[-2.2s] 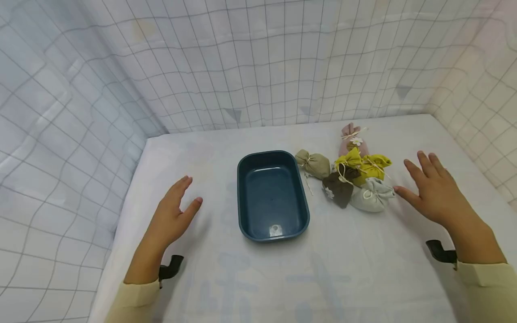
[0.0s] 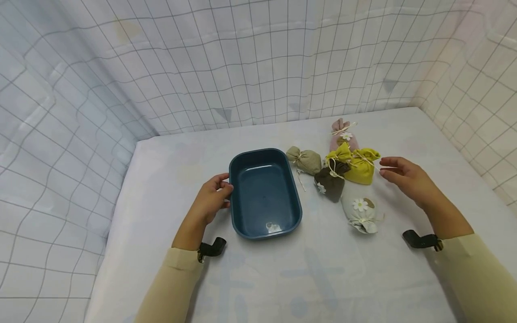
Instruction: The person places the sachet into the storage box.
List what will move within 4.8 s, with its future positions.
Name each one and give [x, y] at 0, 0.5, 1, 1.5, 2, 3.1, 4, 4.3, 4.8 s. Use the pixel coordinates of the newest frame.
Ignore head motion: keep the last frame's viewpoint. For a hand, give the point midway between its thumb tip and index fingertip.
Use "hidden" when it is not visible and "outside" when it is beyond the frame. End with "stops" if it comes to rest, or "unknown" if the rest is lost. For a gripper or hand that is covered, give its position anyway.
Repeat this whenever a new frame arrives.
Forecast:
plain yellow drawstring sachet: [362, 168] [362, 168] [362, 167] [362, 166] [363, 167] [374, 152] [354, 141] [344, 139] [328, 138]
right hand: [371, 166] [364, 166] [356, 165] [352, 165] [353, 164] [364, 150] [347, 137] [336, 134] [320, 134]

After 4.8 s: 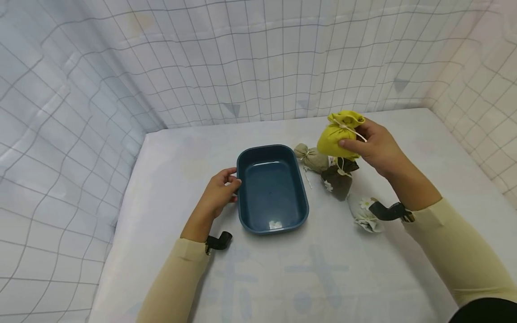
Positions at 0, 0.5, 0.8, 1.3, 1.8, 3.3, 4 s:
plain yellow drawstring sachet: [339, 136] [323, 135] [313, 136] [297, 139] [281, 150] [252, 147] [251, 156]
right hand: [330, 132] [315, 132] [305, 133] [290, 138] [273, 151] [245, 149] [244, 156]

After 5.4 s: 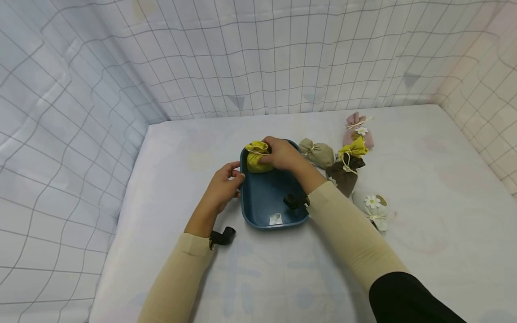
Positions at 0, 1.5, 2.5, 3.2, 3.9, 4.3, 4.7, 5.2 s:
right hand: [251, 153] [289, 131] [351, 123] [360, 140] [355, 149] [353, 154] [346, 156] [348, 153]

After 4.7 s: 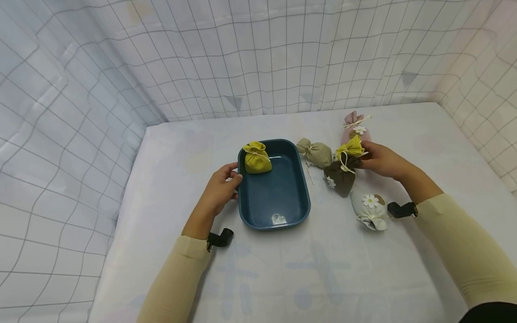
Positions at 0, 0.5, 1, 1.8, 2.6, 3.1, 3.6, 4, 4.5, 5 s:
yellow sachet with white flower: [351, 148] [351, 147] [358, 145] [356, 145] [369, 139] [367, 130] [352, 127] [330, 126] [308, 131] [296, 136]
right hand: [344, 155] [346, 152] [354, 148] [349, 148] [359, 137] [360, 126] [345, 122] [324, 121] [304, 125] [291, 132]

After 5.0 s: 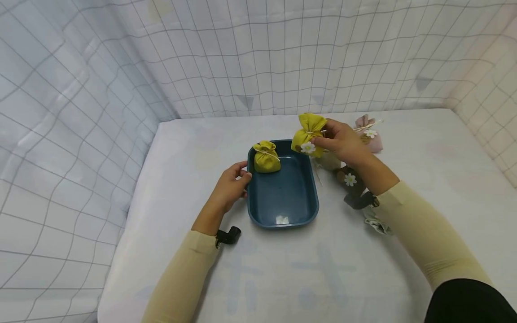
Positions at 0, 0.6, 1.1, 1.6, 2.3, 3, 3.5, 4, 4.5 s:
yellow sachet with white flower: [308, 136] [296, 142] [291, 149] [290, 152] [292, 158] stops
dark brown sachet with white flower: [350, 179] [350, 179] [350, 179] [350, 179] [350, 179] [350, 179] [350, 179] [350, 179] [364, 179]
right hand: [302, 133] [290, 141] [284, 147] [284, 152] [284, 148] [316, 133] [359, 138] [370, 153] [365, 161]

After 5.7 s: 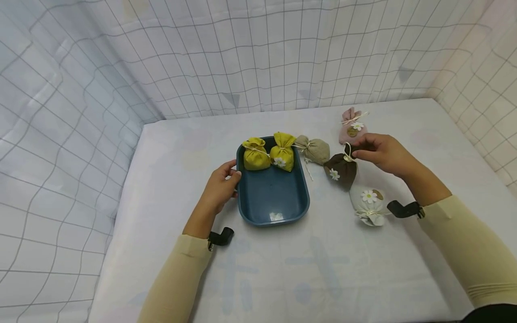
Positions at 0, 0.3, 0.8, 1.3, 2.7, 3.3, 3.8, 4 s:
dark brown sachet with white flower: [342, 169] [341, 161] [329, 159] [314, 156] [270, 162] [254, 170] stops
right hand: [344, 152] [343, 145] [333, 142] [320, 138] [268, 148] [251, 158] [247, 160] [246, 157]

